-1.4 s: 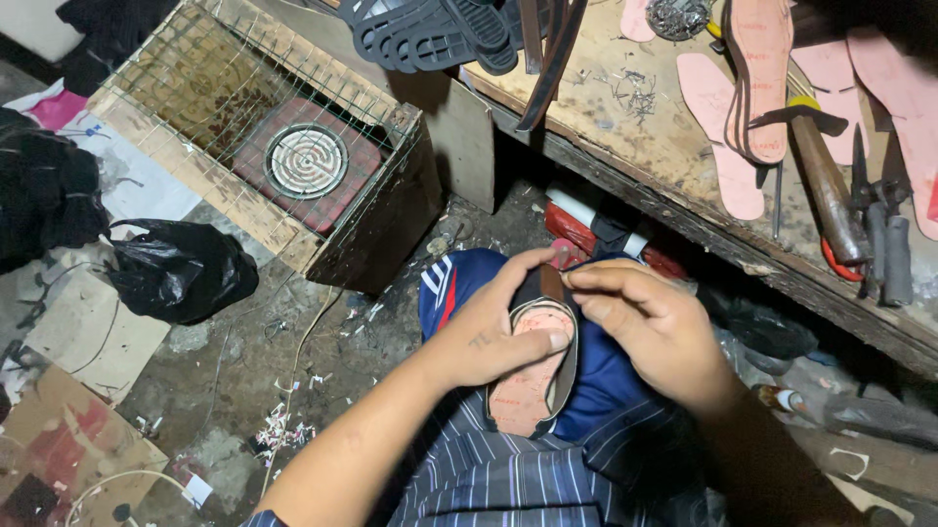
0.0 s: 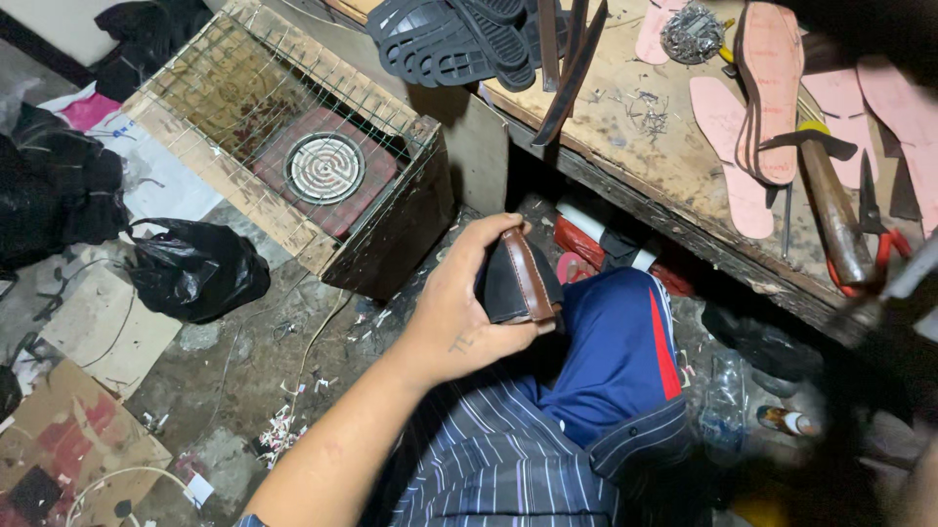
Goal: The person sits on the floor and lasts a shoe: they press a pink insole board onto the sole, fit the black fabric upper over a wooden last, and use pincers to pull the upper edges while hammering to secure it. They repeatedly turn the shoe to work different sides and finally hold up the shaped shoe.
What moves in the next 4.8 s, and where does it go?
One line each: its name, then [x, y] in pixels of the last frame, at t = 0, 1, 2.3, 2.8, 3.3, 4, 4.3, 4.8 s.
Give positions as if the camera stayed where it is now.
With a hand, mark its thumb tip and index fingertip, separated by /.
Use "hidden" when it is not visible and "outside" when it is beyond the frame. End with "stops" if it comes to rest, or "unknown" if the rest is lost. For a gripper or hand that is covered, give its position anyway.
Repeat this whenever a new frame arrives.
black shoe on wooden last: [519, 281] [566, 354] [594, 263] [514, 251] [523, 299] [530, 306] [519, 259] [501, 321]
gray-handled metal pincers: hidden [641, 425] [643, 325] [583, 329] [595, 358] [605, 360] [562, 303] [635, 420]
left hand: [539, 328]/[517, 225] [592, 377]/[589, 301] [580, 298]/[606, 206] [534, 290]/[517, 203] [529, 334]/[537, 253] [538, 336]/[542, 254] [531, 293]/[511, 206] [503, 264]/[491, 197]

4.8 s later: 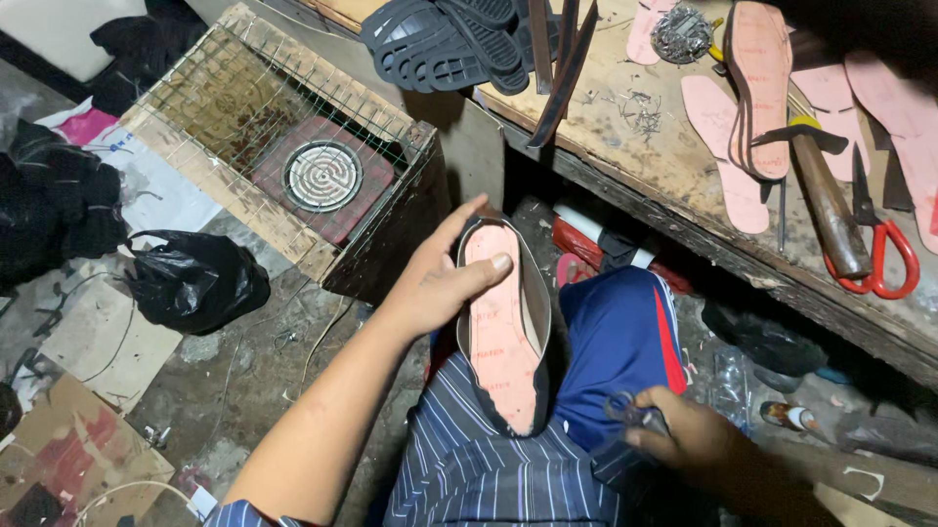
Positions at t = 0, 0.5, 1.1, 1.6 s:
black shoe on wooden last: [503, 322] [560, 340] [552, 351] [544, 331]
left hand: [503, 266]/[488, 200] [530, 259]/[551, 242] [546, 337]/[572, 298] [547, 299]/[554, 278]
right hand: [628, 434]/[634, 413] [605, 338]/[598, 320] [622, 320]/[609, 280] [601, 317]/[602, 258]

